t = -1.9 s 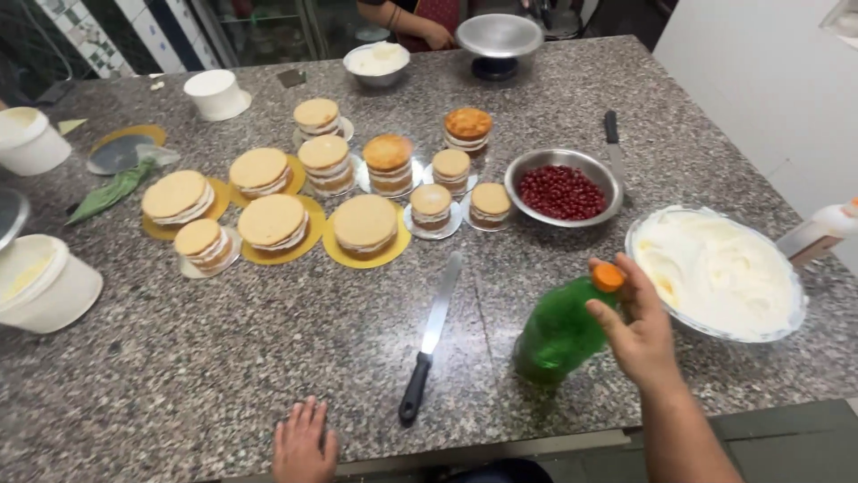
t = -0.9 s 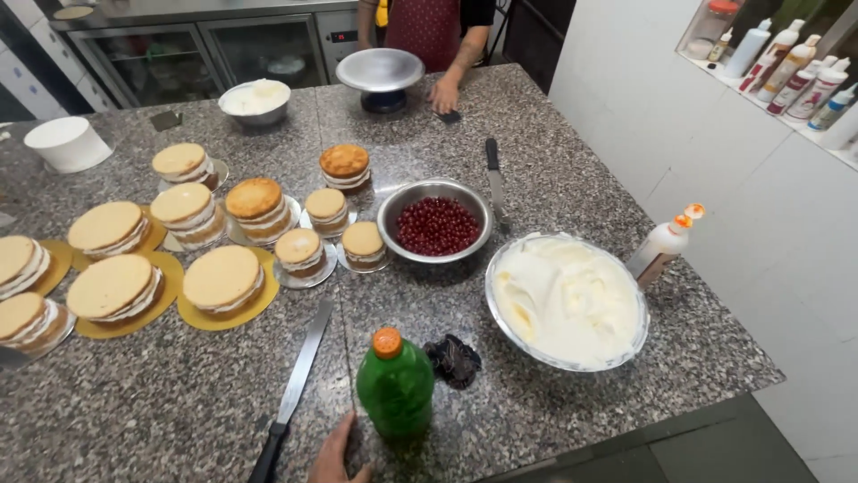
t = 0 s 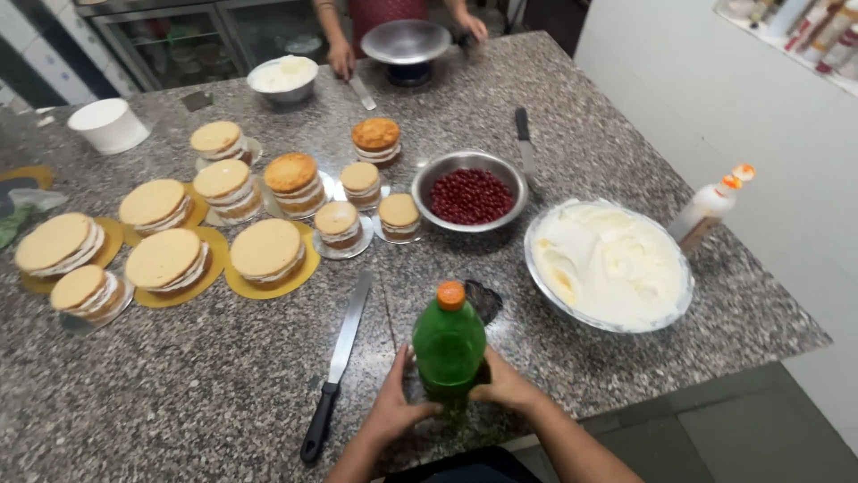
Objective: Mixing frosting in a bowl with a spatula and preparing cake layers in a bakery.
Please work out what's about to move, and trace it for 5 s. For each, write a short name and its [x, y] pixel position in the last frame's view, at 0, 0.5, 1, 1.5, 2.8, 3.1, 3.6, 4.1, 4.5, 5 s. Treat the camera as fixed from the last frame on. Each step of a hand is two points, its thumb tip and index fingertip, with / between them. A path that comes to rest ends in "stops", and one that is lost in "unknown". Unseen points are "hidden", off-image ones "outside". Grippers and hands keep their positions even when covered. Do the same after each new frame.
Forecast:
green plastic bottle with orange cap: [448, 346] [533, 336] [601, 347] [611, 350] stops
left hand: [441, 406]/[403, 343] [487, 412]/[454, 343] [544, 389]/[490, 307] [542, 373]/[497, 309] [541, 373]/[501, 320] stops
right hand: [471, 388]/[462, 333] [484, 405]/[463, 360] [529, 386]/[469, 362] [529, 377]/[475, 354] [525, 386]/[481, 364] stops

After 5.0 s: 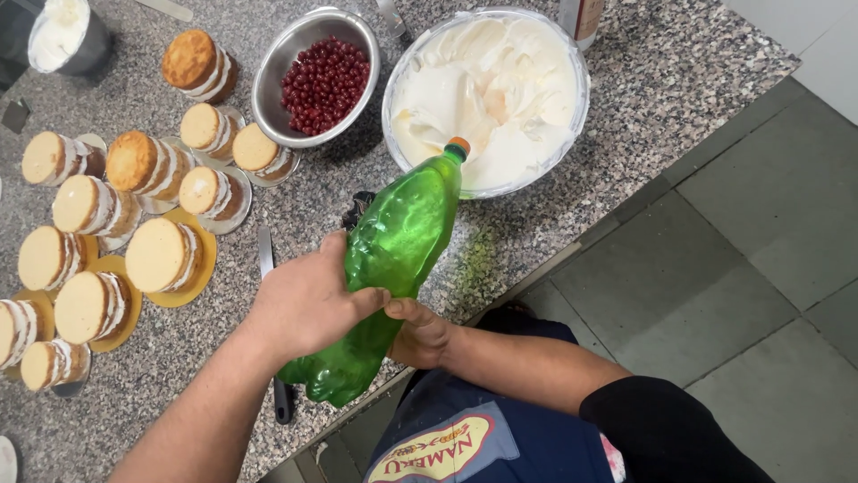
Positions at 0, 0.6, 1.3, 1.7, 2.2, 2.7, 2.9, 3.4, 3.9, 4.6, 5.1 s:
green plastic bottle with orange cap: [383, 266] [385, 266] [386, 266] [388, 265] [389, 264] [394, 254] [405, 224] [363, 303] [353, 339] outside outside
left hand: [380, 297]/[331, 255] [381, 296]/[334, 255] [381, 294]/[335, 253] [383, 293]/[338, 256] [383, 294]/[338, 254] [384, 293]/[346, 235] [388, 302]/[352, 232] [385, 348]/[367, 293] [339, 426]/[262, 349] outside outside
right hand: [389, 307]/[350, 299] [390, 306]/[353, 300] [391, 304]/[354, 300] [392, 303]/[355, 299] [392, 303]/[355, 301] [397, 295]/[364, 283] [401, 296]/[375, 261] [374, 357]/[365, 271] [394, 378]/[390, 338] unknown

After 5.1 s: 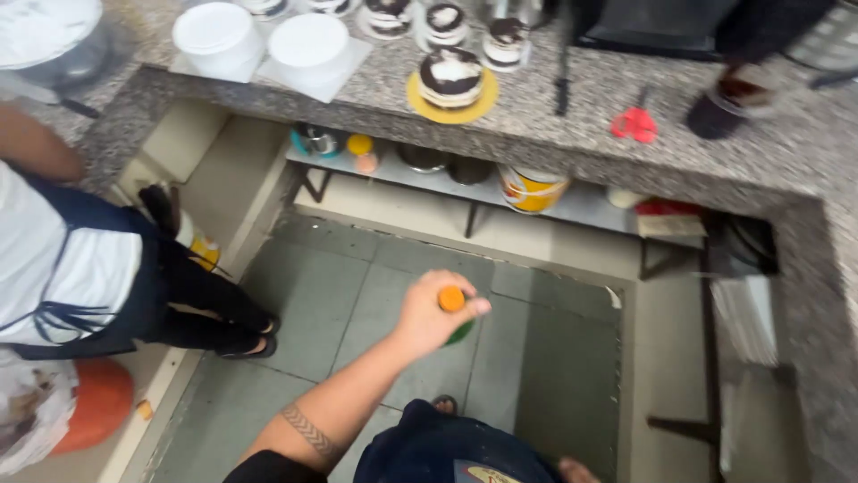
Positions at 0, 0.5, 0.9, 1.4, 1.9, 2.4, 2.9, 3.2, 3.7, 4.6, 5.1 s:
green plastic bottle with orange cap: [454, 319] [359, 33] outside [324, 24] hidden hidden hidden hidden hidden hidden hidden
left hand: [485, 312]/[470, 299] outside outside [309, 15]/[297, 5] [478, 355]/[486, 375] outside outside outside outside outside unknown

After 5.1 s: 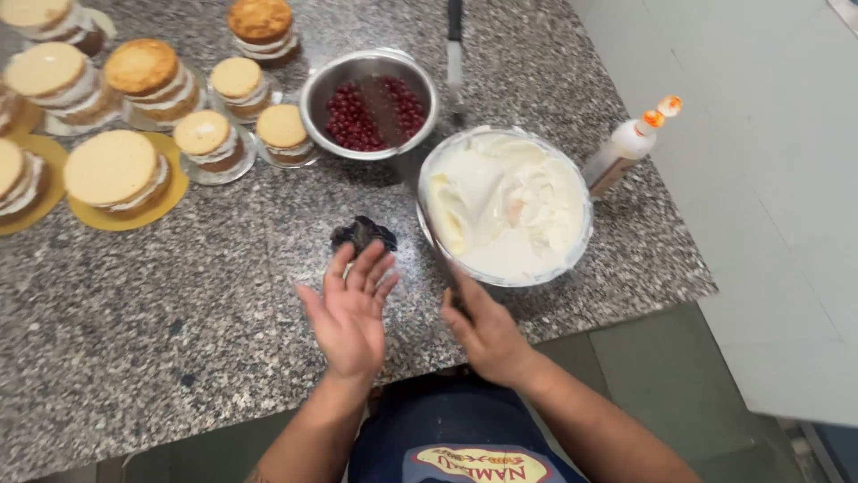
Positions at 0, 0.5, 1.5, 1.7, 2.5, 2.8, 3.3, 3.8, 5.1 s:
long metal spatula with black handle: [429, 221] [419, 360] [664, 222] [648, 210] [629, 261] [663, 214] [606, 237] [658, 231] [662, 228]
large metal bowl of white frosting: [505, 207] [505, 207] [521, 208] [520, 208] [499, 219] [492, 218] [496, 216] [488, 215] [485, 223]
left hand: [305, 289]/[357, 249] [226, 268]/[259, 304] [420, 232]/[460, 250] [417, 236]/[455, 255] [380, 235]/[424, 248] [381, 248]/[397, 237] [474, 290]/[432, 234] [446, 284]/[416, 240] [449, 295]/[416, 252]
right hand: [449, 312]/[448, 272] [502, 403]/[464, 362] [663, 229]/[669, 218] [638, 210]/[641, 197] [621, 262]/[611, 246] [672, 227]/[667, 211] [571, 242]/[567, 232] [639, 246]/[630, 234] [659, 240]/[650, 230]

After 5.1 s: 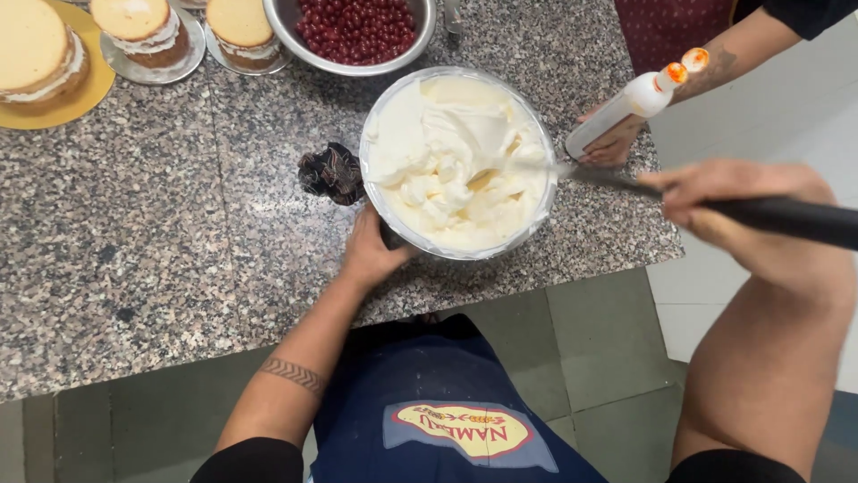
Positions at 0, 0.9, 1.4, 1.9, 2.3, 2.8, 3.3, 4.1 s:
long metal spatula with black handle: [650, 192] [596, 225] [566, 132] [611, 221] [561, 116] [575, 226] [579, 114] [644, 242]
left hand: [417, 243]/[382, 191] [393, 225]/[372, 188] [401, 234]/[370, 191] [388, 228]/[363, 186] [416, 250]/[367, 192] [382, 218]/[362, 180] [412, 246]/[364, 196] [396, 236]/[368, 201]
right hand: [667, 213]/[661, 202] [601, 242]/[593, 230] [564, 148]/[560, 132] [609, 241]/[602, 231] [550, 136]/[546, 125] [569, 242]/[564, 233] [562, 132]/[557, 122] [679, 266]/[670, 255]

